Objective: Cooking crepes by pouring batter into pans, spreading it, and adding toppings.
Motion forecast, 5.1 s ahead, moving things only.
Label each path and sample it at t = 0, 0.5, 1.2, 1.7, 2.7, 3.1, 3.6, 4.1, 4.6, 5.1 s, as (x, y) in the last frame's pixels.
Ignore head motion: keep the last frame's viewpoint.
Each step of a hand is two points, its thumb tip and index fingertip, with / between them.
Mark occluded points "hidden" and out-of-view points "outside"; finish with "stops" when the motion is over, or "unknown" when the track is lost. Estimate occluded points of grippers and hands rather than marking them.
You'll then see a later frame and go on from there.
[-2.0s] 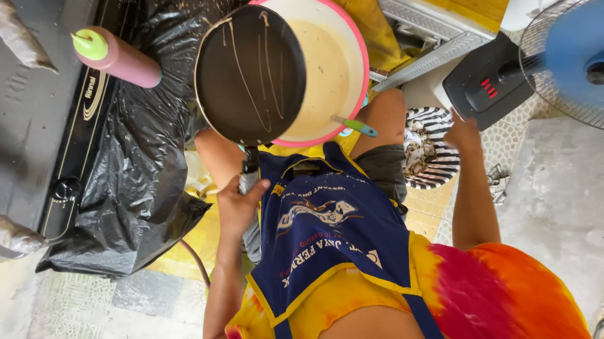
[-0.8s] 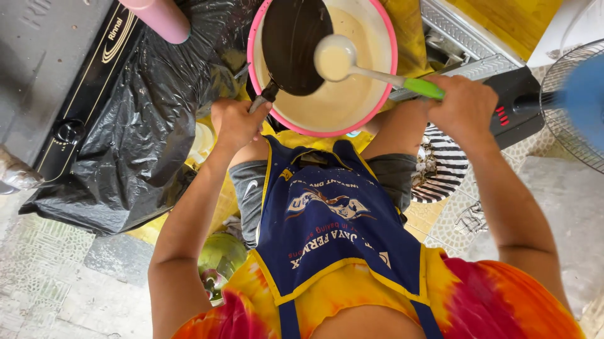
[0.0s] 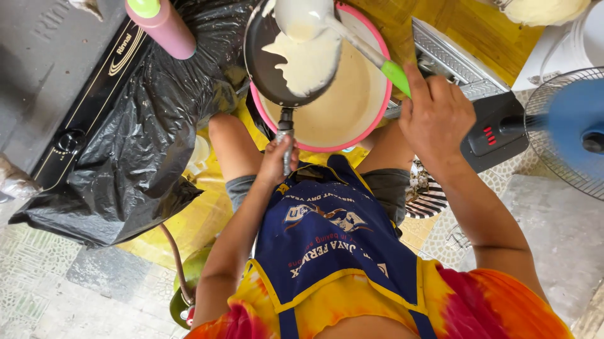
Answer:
black frying pan with wrapped handle: (291, 55) (341, 74) (367, 76) (354, 69) (325, 63) (310, 47) (323, 89) (300, 77) (107, 2) outside
black frying pan with wrapped handle: (15, 181) (15, 181) (15, 181) (15, 181) (15, 181) (15, 181) (15, 181) (15, 181) outside outside
ladle with green handle: (357, 42) (367, 72) (401, 75) (405, 67) (374, 62) (395, 72) (355, 135) (361, 137) (366, 139) (372, 140)
left hand: (290, 138)/(295, 145) (304, 108)/(302, 128) (321, 148)/(311, 154) (309, 143)/(304, 151) (287, 138)/(278, 150) (283, 128)/(271, 147) (271, 140)/(271, 136) (302, 143)/(299, 147) (176, 131)/(183, 139) (2, 143)/(36, 143)
right hand: (419, 94)/(407, 62) (413, 116)/(413, 91) (441, 130)/(444, 105) (439, 120)/(447, 97) (398, 111)/(406, 91) (416, 121)/(425, 104) (374, 145)/(373, 136) (301, 139)/(296, 123) outside (235, 54)/(202, 62)

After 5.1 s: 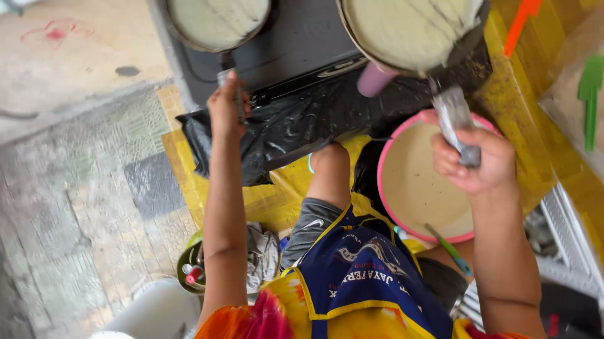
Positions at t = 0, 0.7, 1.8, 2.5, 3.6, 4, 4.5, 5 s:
black frying pan with wrapped handle: (219, 11) hidden (245, 105) stops
black frying pan with wrapped handle: (413, 24) outside (312, 53) (404, 145) (382, 122) (290, 89) (424, 159) (445, 162)
ladle with green handle: (445, 245) (445, 245) (445, 245) (445, 245) (445, 245) (451, 241) (458, 235) (500, 234)
pink squeeze bottle with green cap: (376, 79) (376, 79) (376, 79) (481, 194) (488, 126) (385, 75) stops
left hand: (232, 73)/(243, 85) (293, 161)/(303, 181) (357, 183)/(349, 162) (365, 208)/(349, 213) (339, 212)/(332, 213) (302, 213)/(299, 208) (376, 209)/(359, 211) (382, 186)/(368, 174)
right hand: (461, 135)/(428, 123) outside (349, 157)/(358, 154) (452, 196)/(474, 160) (472, 122)/(511, 105) (362, 97)/(409, 63) (478, 251)/(474, 255) (549, 284)/(550, 275)

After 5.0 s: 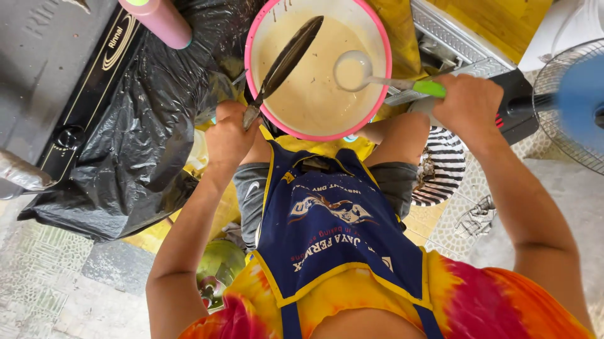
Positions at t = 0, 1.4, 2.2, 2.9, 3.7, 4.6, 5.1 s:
black frying pan with wrapped handle: (291, 57) (322, 61) (343, 61) (330, 74) (308, 55) outside outside
ladle with green handle: (389, 82) (354, 59) (374, 62) (363, 121) hidden (362, 129) (362, 129)
left hand: (260, 122)/(241, 120) (294, 100)/(298, 121) (310, 135)/(306, 144) (273, 125)/(266, 117) (289, 130)/(280, 129) outside outside/(62, 35)
right hand: (441, 97)/(440, 88) (400, 101)/(399, 78) (409, 109)/(415, 87) (383, 132)/(381, 123) (129, 42)/(145, 42) outside outside

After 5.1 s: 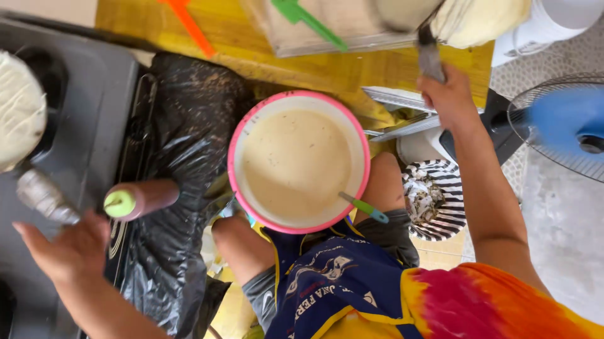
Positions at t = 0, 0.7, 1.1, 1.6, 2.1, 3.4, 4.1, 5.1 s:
black frying pan with wrapped handle: (408, 11) outside (341, 18) (35, 338) (187, 254) outside (255, 206) (265, 184)
ladle with green handle: (359, 204) (359, 204) (359, 204) (359, 204) (359, 204) hidden (350, 195) (318, 183)
pink squeeze bottle with green cap: (142, 199) (142, 199) (142, 199) (142, 199) (216, 202) (151, 190) (144, 204) (144, 204)
left hand: (20, 228)/(68, 232) (284, 265)/(286, 298) (305, 215)/(294, 197) outside (237, 318)/(240, 334) outside (273, 273)/(268, 285) (257, 241)/(263, 253)
right hand: (420, 83)/(426, 83) (482, 11)/outside (349, 71)/(362, 48) (167, 235)/(168, 227) (201, 217)/(197, 169) (153, 207)/(147, 157) (364, 197)/(370, 202) (383, 202)/(366, 192)

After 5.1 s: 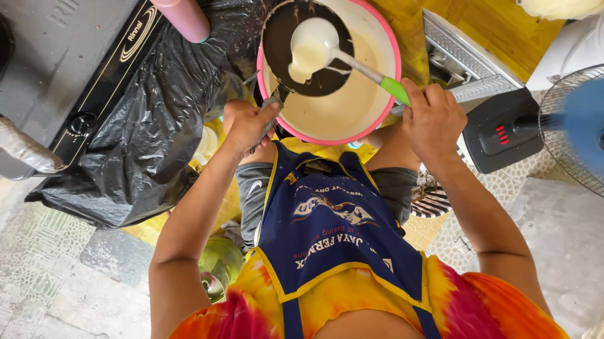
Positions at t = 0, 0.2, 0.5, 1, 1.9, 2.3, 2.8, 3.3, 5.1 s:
black frying pan with wrapped handle: (25, 148) (25, 148) (25, 148) (25, 148) (25, 148) (25, 148) (25, 148) (25, 148) outside
black frying pan with wrapped handle: (308, 48) (279, 37) (291, 45) (335, 52) (347, 59) (357, 69) (346, 74) (280, 78) hidden
ladle with green handle: (359, 66) (361, 43) (352, 38) (362, 65) (410, 66) (380, 120) (364, 134) hidden (372, 137)
left hand: (276, 105)/(275, 124) (263, 100)/(265, 119) (279, 125)/(288, 138) (304, 95)/(304, 116) (311, 128)/(298, 134) (288, 126)/(276, 124) (286, 131)/(283, 133) (203, 141)/(199, 143) unknown
right hand: (414, 106)/(406, 82) (413, 87)/(408, 63) (407, 85)/(400, 58) (407, 113)/(409, 88) (433, 118)/(445, 99) (408, 139)/(407, 131) (375, 147)/(371, 134) (168, 154)/(158, 140) (544, 2)/outside

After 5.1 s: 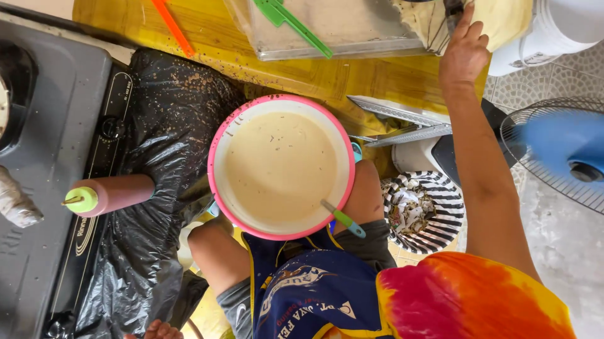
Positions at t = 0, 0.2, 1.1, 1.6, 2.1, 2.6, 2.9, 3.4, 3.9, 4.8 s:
black frying pan with wrapped handle: (453, 11) (460, 5) (28, 267) (120, 263) (273, 195) (235, 191) (34, 315) (185, 216) (251, 185) (207, 187)
ladle with green handle: (341, 217) (341, 217) (341, 217) (341, 217) (341, 217) (341, 217) (341, 217) (344, 203) (347, 185) (269, 208)
pink squeeze bottle with green cap: (111, 194) (111, 194) (111, 194) (136, 178) (305, 214) (287, 188) (136, 195) (108, 210) stops
right hand: (464, 40)/(473, 4) (471, 33)/outside (157, 287)/(156, 297) (118, 187)/(119, 149) (292, 234)/(295, 194) (264, 208)/(273, 169) (131, 216)/(125, 171) (319, 213)/(321, 196) (383, 181)/(386, 180) (344, 208)/(319, 197)

